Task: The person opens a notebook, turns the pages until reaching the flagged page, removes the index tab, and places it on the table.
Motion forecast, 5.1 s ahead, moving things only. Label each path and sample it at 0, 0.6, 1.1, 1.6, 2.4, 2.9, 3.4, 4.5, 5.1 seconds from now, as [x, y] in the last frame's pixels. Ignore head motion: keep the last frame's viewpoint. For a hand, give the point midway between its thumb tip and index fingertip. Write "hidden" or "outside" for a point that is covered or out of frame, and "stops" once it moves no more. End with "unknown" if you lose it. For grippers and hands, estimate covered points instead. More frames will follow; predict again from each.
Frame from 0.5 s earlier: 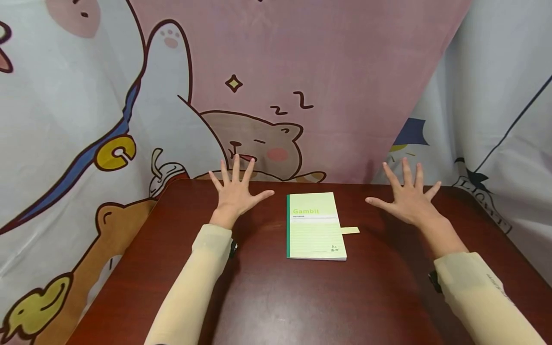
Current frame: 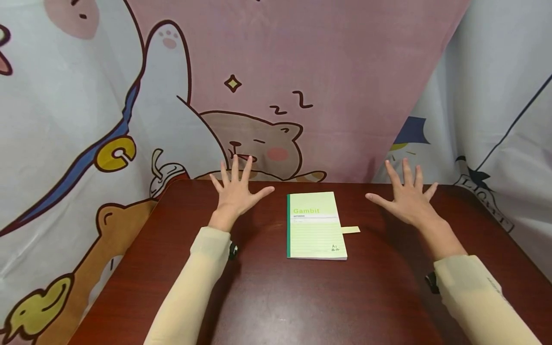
right hand: [385, 178] [383, 178] [379, 182] [376, 185] [367, 191] [361, 194] [355, 199] [344, 205] [341, 209]

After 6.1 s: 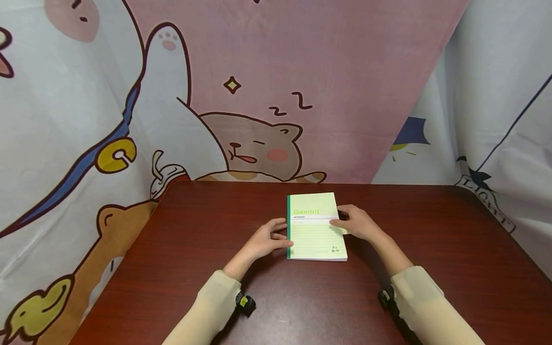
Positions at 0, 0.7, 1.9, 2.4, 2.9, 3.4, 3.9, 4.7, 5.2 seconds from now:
light green notebook: [315, 226] [315, 225] [313, 222] [312, 221] [310, 222] [308, 224] [307, 225] [304, 225] [301, 224]
left hand: [294, 231] [294, 229] [291, 225] [290, 221] [290, 215] [289, 207] [288, 201] [281, 204] [272, 203]
right hand: [340, 214] [342, 209] [335, 194] [331, 191] [321, 191] [306, 195] [297, 198] [302, 198] [312, 196]

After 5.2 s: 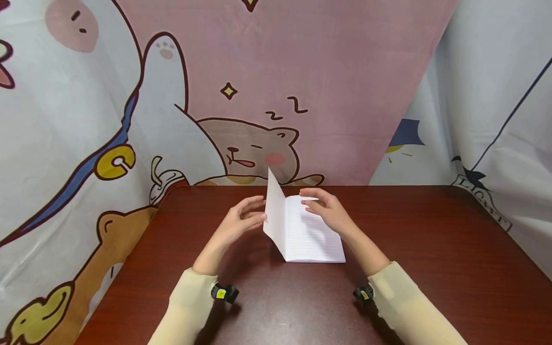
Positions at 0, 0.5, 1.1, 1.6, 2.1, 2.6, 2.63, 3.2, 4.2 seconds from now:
light green notebook: [299, 226] [296, 226] [292, 225] [290, 226] stops
left hand: [270, 206] [260, 209] [251, 213] [245, 219] [243, 225] [241, 229] [241, 230] [241, 236] [242, 237]
right hand: [309, 198] [319, 195] [327, 192] [333, 193] [337, 192] [339, 192] [339, 192] [339, 195] [337, 205]

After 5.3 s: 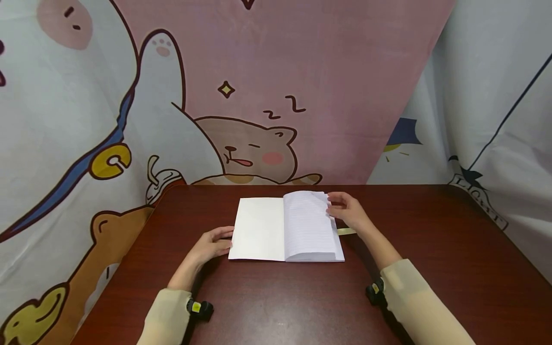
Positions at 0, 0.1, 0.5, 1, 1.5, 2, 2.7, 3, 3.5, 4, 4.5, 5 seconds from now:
right hand: [334, 203] [334, 203] [333, 202] [332, 200] [329, 198] [326, 197] [320, 196] [317, 196] [311, 194] [303, 191] [297, 191] [296, 193]

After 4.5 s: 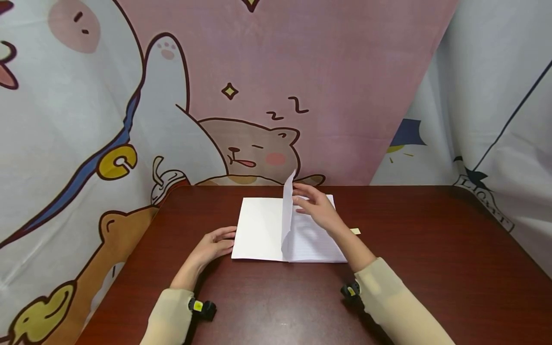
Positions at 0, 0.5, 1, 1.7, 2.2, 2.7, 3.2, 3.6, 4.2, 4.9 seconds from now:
right hand: [300, 192] [299, 194] [306, 192] [323, 188] [333, 192] [339, 196] [341, 198] [339, 202] [339, 209] [340, 209]

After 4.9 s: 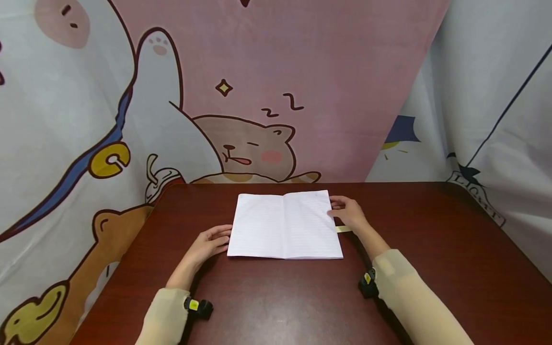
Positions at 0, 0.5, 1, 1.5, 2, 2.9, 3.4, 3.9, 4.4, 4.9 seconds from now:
right hand: [335, 205] [335, 204] [335, 202] [335, 202] [329, 201] [322, 203] [315, 202] [314, 202] [313, 198] [301, 199]

